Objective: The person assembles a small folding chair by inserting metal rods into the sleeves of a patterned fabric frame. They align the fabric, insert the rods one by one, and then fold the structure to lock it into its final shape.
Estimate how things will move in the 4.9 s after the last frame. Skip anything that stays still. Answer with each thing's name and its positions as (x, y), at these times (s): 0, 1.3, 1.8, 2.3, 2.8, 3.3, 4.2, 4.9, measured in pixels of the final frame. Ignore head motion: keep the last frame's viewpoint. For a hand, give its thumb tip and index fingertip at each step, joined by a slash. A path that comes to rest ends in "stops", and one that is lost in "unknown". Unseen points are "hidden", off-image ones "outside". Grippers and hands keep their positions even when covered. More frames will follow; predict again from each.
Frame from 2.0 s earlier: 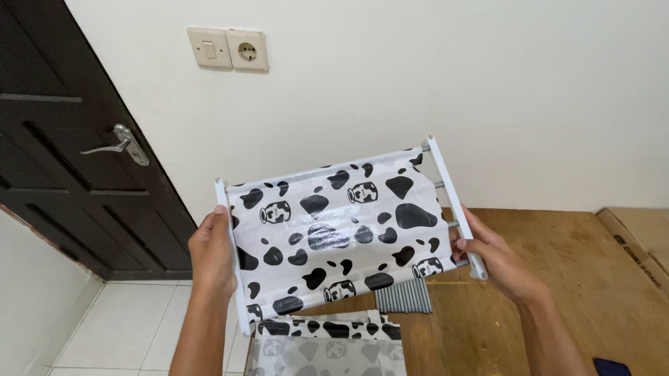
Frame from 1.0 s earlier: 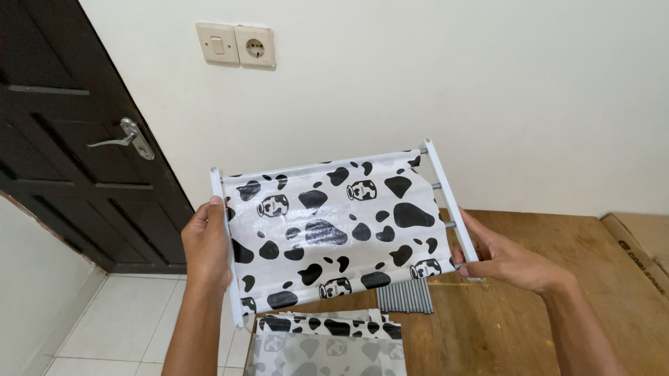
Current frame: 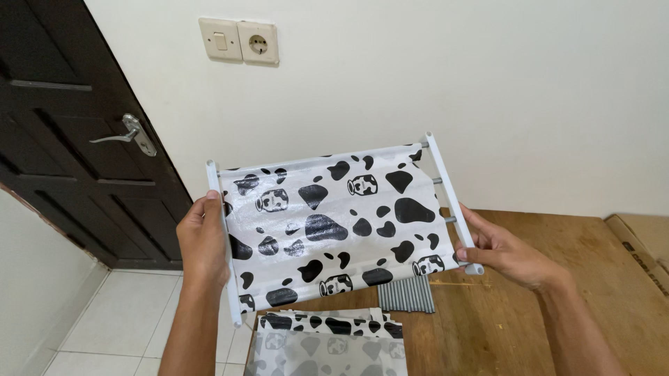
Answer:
cow-print panel with white end bars: (334, 227) (357, 233) (365, 237) (366, 245) (349, 250) (352, 270) (366, 230) (353, 195)
left hand: (213, 193)/(231, 197) (229, 208)/(241, 195) (241, 210)/(245, 205) (251, 194)/(273, 200) (237, 193)/(269, 195) (243, 193)/(276, 203) (254, 226)/(276, 233) (230, 208)/(255, 214)
right hand: (451, 252)/(455, 204) (489, 210)/(460, 205) (490, 210)/(472, 193) (494, 175)/(456, 185) (489, 187)/(448, 210) (483, 202)/(441, 228) (487, 170)/(466, 181) (479, 204)/(452, 210)

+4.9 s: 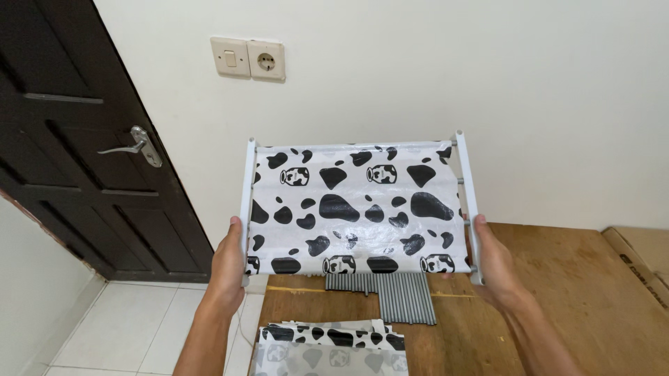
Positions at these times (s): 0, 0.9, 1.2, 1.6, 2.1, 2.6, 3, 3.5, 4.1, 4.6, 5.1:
cow-print panel with white end bars: (356, 209) (352, 256) (357, 268) (355, 286) (344, 281) (385, 290) (447, 325) (491, 353) (493, 371) (491, 368) (499, 369)
left hand: (235, 221)/(259, 227) (238, 226)/(259, 228) (242, 228)/(272, 238) (249, 238)/(268, 247) (265, 219)/(278, 227) (363, 201)/(364, 210) (394, 263)/(361, 241) (448, 366)/(447, 367) outside outside outside
right hand: (479, 218)/(454, 223) (468, 240)/(459, 239) (473, 232)/(447, 250) (468, 250)/(442, 261) (464, 265)/(458, 261) (446, 274)/(438, 269) (503, 312)/(492, 311) (544, 351)/(536, 351) (534, 368)/(526, 368) (527, 367)/(521, 362) (506, 373)/(519, 355)

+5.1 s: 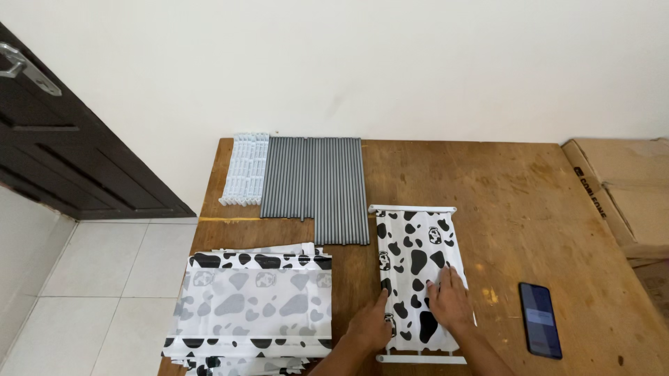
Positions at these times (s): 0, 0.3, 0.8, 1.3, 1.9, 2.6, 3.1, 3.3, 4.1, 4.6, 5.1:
long cow-print fabric sheet: (254, 305) (254, 305) (254, 305) (257, 307) (261, 304) (260, 272) (250, 253) (234, 236) (188, 236) (188, 238) (192, 230)
stack of cow-print fabric sheets: (251, 366) (251, 366) (251, 366) (251, 366) (251, 366) (251, 366) (251, 366) (251, 366) (244, 313) (242, 313) (296, 299)
cow-print fabric sheet with sleeves: hidden hidden hidden hidden hidden (103, 358) (103, 358) (103, 358) (169, 325) (156, 325) (175, 316)
left hand: (389, 325)/(383, 289) (387, 331)/(383, 293) (379, 319)/(373, 300) (213, 294)/(209, 286) (204, 307)/(197, 294) (202, 273)/(207, 263) (184, 252)/(191, 245) (168, 233)/(174, 227) (140, 227)/(142, 222) (142, 230)/(143, 226) (133, 238)/(139, 236)
right hand: (430, 282)/(447, 265) (436, 285)/(445, 272) (436, 287)/(449, 273) (331, 285)/(341, 277) (337, 295)/(338, 292) (340, 263)/(339, 260) (338, 257)/(336, 257) (332, 273)/(339, 278) (300, 318)/(311, 315) (300, 316)/(310, 311) (362, 302)/(370, 297)

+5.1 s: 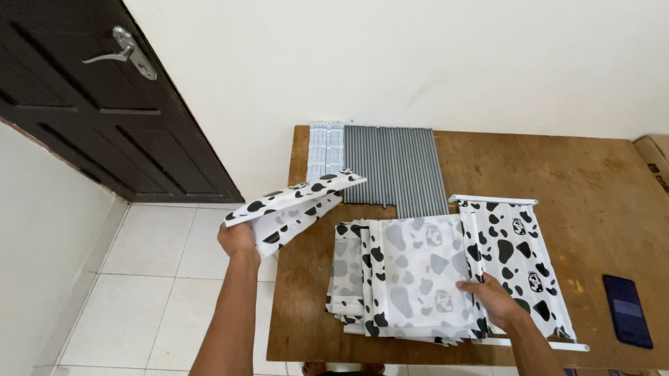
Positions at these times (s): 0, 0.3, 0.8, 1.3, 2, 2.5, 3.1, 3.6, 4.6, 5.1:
long cow-print fabric sheet: (293, 209) (281, 232) (296, 265) (330, 274) (307, 282) (298, 291) hidden hidden hidden hidden
stack of cow-print fabric sheets: (406, 278) (430, 278) (445, 259) (452, 186) (397, 275) (389, 290) (358, 284) (354, 290) (365, 283) (364, 288)
cow-print fabric sheet with sleeves: (423, 274) (447, 276) (461, 258) (470, 184) (414, 276) (403, 288) (373, 281) (367, 288) (379, 283) (377, 287)
left hand: (239, 215)/(243, 214) (232, 244)/(232, 244) (245, 286)/(248, 283) (279, 283)/(280, 276) (281, 286)/(278, 271) (280, 282)/(280, 263) (302, 268)/(291, 259) (296, 271)/(285, 262) (314, 276)/(297, 263) (320, 277)/(303, 264)
right hand: (459, 284)/(460, 280) (484, 280)/(486, 275) (503, 253)/(503, 242) (520, 186)/(514, 179) (442, 294)/(448, 288) (437, 287)/(437, 280) (406, 279)/(425, 265) (403, 290)/(411, 279) (415, 279)/(423, 275) (417, 275)/(433, 266)

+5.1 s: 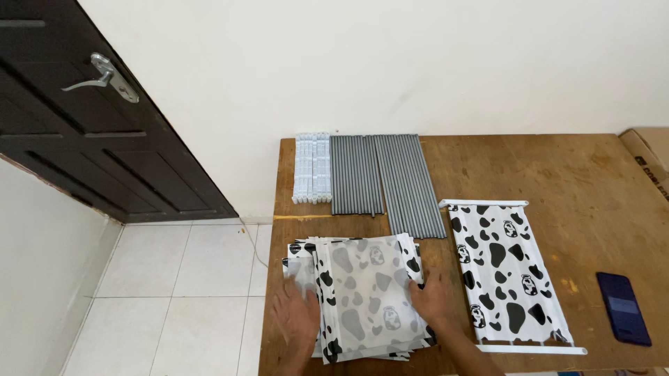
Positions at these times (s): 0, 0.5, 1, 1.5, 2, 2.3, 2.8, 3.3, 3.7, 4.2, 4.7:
stack of cow-print fabric sheets: (359, 298) (344, 296) stops
cow-print fabric sheet with sleeves: (372, 296) (370, 294) (370, 294) (370, 294) (370, 293) (367, 308) (367, 308) (368, 302) (373, 295) (369, 286) (371, 285)
gray metal rod: hidden hidden (374, 173) (371, 173) (374, 191) (334, 234) (368, 275) (385, 322) (362, 311) (354, 334) (358, 332)
left hand: (310, 290)/(293, 278) (328, 293)/(318, 284) (326, 284)/(319, 281) (324, 292)/(320, 288) (328, 283)/(311, 273) (350, 250)/(353, 253) (371, 297)/(375, 302) (333, 312)/(314, 301) (324, 285)/(323, 288) (321, 268)/(332, 274) (324, 269)/(334, 274)
right hand: (410, 283)/(427, 273) (413, 276)/(424, 271) (375, 216)/(381, 216) (371, 212)/(378, 216) (386, 214)/(387, 225) (369, 282)/(368, 289) (383, 259)/(373, 257) (373, 289)/(367, 293) (365, 311)/(358, 317) (354, 337)/(354, 341) (359, 333)/(360, 340)

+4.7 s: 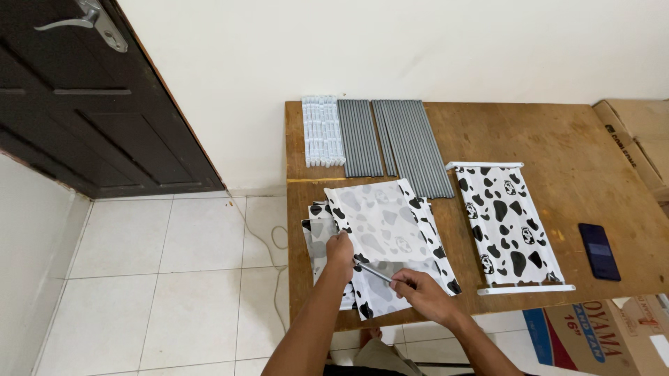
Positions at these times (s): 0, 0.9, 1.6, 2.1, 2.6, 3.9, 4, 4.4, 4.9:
cow-print fabric sheet with sleeves: (389, 244) (389, 237) (389, 239) (389, 238) (389, 238) (387, 260) (387, 260) (389, 255) (380, 251)
gray metal rod: (395, 282) (366, 295) (367, 292) (362, 277) (357, 263) (346, 244) (346, 245) hidden hidden
left hand: (343, 231)/(351, 236) (354, 240)/(357, 245) (354, 247)/(357, 250) (357, 249)/(358, 255) (358, 250)/(361, 258) (354, 277)/(350, 279) (353, 275)/(349, 277) (355, 274)/(350, 278) (349, 289)/(339, 281)
right hand: (393, 284)/(392, 291) (372, 291)/(372, 297) (369, 305)/(378, 312) (375, 303)/(378, 308) (375, 301)/(377, 305) (344, 189)/(341, 184) (343, 189)/(340, 183) (365, 178)/(365, 177) (377, 172)/(381, 173)

